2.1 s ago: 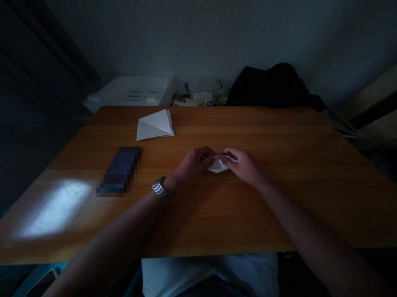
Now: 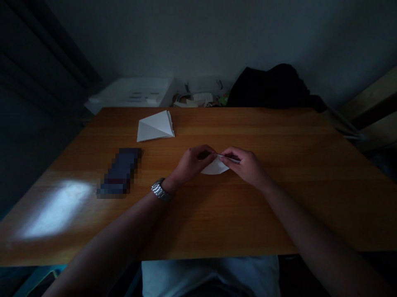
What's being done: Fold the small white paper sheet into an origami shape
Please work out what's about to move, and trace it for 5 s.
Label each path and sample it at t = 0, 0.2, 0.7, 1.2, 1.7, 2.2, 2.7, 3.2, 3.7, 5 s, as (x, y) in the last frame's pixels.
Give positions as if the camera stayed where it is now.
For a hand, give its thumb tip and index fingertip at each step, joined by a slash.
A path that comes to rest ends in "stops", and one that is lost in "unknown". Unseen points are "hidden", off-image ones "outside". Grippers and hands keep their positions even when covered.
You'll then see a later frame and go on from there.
small folded white origami paper: (216, 166) (216, 166) (219, 164) (217, 166) (216, 169) (215, 167) (220, 158) (220, 166) (219, 162) (219, 161)
left hand: (216, 156)/(217, 157) (216, 155)/(215, 157) (215, 157)/(215, 156) (215, 157)/(213, 160) (215, 160)/(214, 161) (214, 158)/(213, 159) (212, 162)/(216, 150) (211, 160)/(217, 156) (213, 155)/(214, 151) (212, 151)/(212, 147)
right hand: (220, 160)/(220, 159) (220, 160)/(220, 158) (223, 155)/(224, 156) (225, 154)/(224, 159) (222, 160)/(220, 163) (224, 158)/(220, 162) (228, 149)/(225, 155) (221, 159)/(219, 162) stops

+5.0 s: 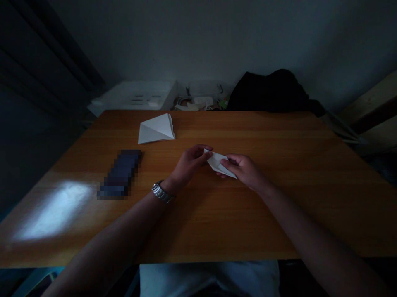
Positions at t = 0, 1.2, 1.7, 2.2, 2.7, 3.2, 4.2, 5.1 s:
left hand: (212, 154)/(212, 150) (211, 151)/(208, 147) (207, 150)/(203, 151) (214, 153)/(212, 153) (212, 153)/(211, 155) (211, 151)/(211, 157) (213, 159)/(214, 160) (216, 162)/(217, 161)
right hand: (219, 160)/(218, 165) (222, 159)/(220, 162) (220, 160)/(223, 166) (221, 160)/(222, 166) (220, 161)/(218, 164) (221, 161)/(220, 167) (220, 162)/(222, 172) (224, 162)/(222, 166)

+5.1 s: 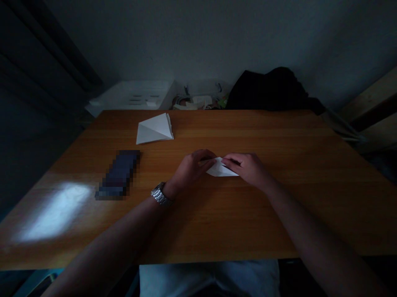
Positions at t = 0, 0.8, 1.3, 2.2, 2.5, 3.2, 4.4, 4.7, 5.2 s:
small folded white origami paper: (219, 167) (216, 165) (214, 165) (218, 165) (220, 168) (222, 161) (221, 163) (221, 163) (217, 155)
left hand: (215, 162)/(216, 160) (213, 157)/(212, 158) (210, 159)/(208, 160) (214, 161)/(212, 162) (216, 163)/(214, 162) (213, 158)/(213, 156) (213, 160)/(213, 159) (214, 160)/(215, 160) (208, 155)/(208, 155)
right hand: (222, 162)/(221, 165) (226, 158)/(222, 156) (231, 150)/(222, 155) (221, 159)/(220, 159) (221, 160)/(221, 163) (226, 153)/(226, 155) (225, 156)/(224, 158) (224, 156)/(224, 158) (224, 156)/(225, 149)

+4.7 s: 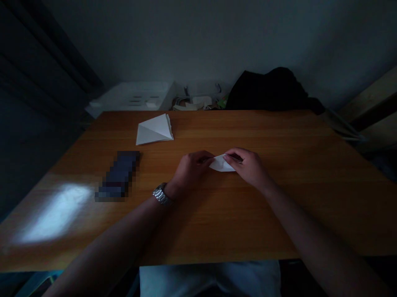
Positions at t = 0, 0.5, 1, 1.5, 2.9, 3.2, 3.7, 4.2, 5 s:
small folded white origami paper: (221, 163) (217, 156) (220, 170) (216, 166) (220, 167) (219, 166) (218, 161) stops
left hand: (214, 161)/(215, 160) (208, 156)/(208, 155) (216, 161)/(216, 160) (211, 160)/(214, 158) (215, 162)/(217, 160) (214, 160)/(216, 159) (210, 156)/(212, 154) stops
right hand: (224, 157)/(224, 159) (224, 156)/(225, 150) (224, 160)/(220, 159) (224, 159)/(221, 149) (222, 161)/(217, 163) (221, 160)/(217, 160) (223, 158)/(218, 154) (225, 156)/(221, 151) (225, 154)/(222, 152)

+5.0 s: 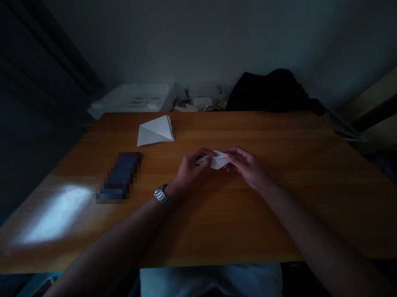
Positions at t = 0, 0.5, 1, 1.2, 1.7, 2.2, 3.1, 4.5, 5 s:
left hand: (212, 159)/(214, 155) (215, 157)/(216, 160) (218, 162)/(215, 159) (217, 161)/(213, 159) (216, 161)/(213, 159) (215, 159)/(211, 158) (217, 162)/(212, 161) (216, 161)/(213, 165) (213, 160)/(211, 163)
right hand: (226, 155)/(223, 154) (225, 157)/(222, 153) (225, 156)/(223, 154) (226, 156)/(224, 154) (227, 154)/(224, 154) (236, 145)/(223, 151) (227, 156)/(223, 158) (222, 162)/(220, 165) (225, 164)/(216, 164)

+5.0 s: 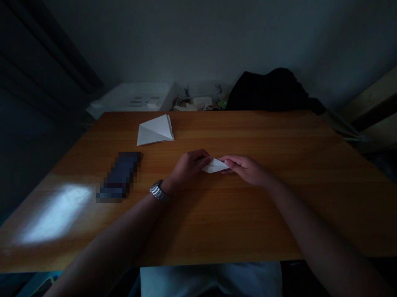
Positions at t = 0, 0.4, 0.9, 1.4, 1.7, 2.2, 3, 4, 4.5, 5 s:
small folded white origami paper: (215, 166) (219, 163) (221, 168) (223, 163) (224, 159) (223, 162) (221, 167) (218, 162) (219, 162) (218, 158)
left hand: (213, 159)/(211, 162) (216, 160)/(215, 163) (218, 165)/(218, 168) (213, 158)/(214, 158) (209, 150)/(212, 151) (211, 153)/(210, 156) (215, 157)/(214, 159) (215, 159)/(215, 156) (218, 163)/(218, 158) (215, 162)/(217, 152)
right hand: (225, 163)/(216, 163) (224, 159)/(223, 162) (222, 162)/(220, 165) (226, 157)/(225, 160) (229, 153)/(228, 156) (226, 155)/(226, 158) (221, 161)/(222, 163) (226, 157)/(224, 153) (229, 153)/(229, 150) (228, 156)/(225, 149)

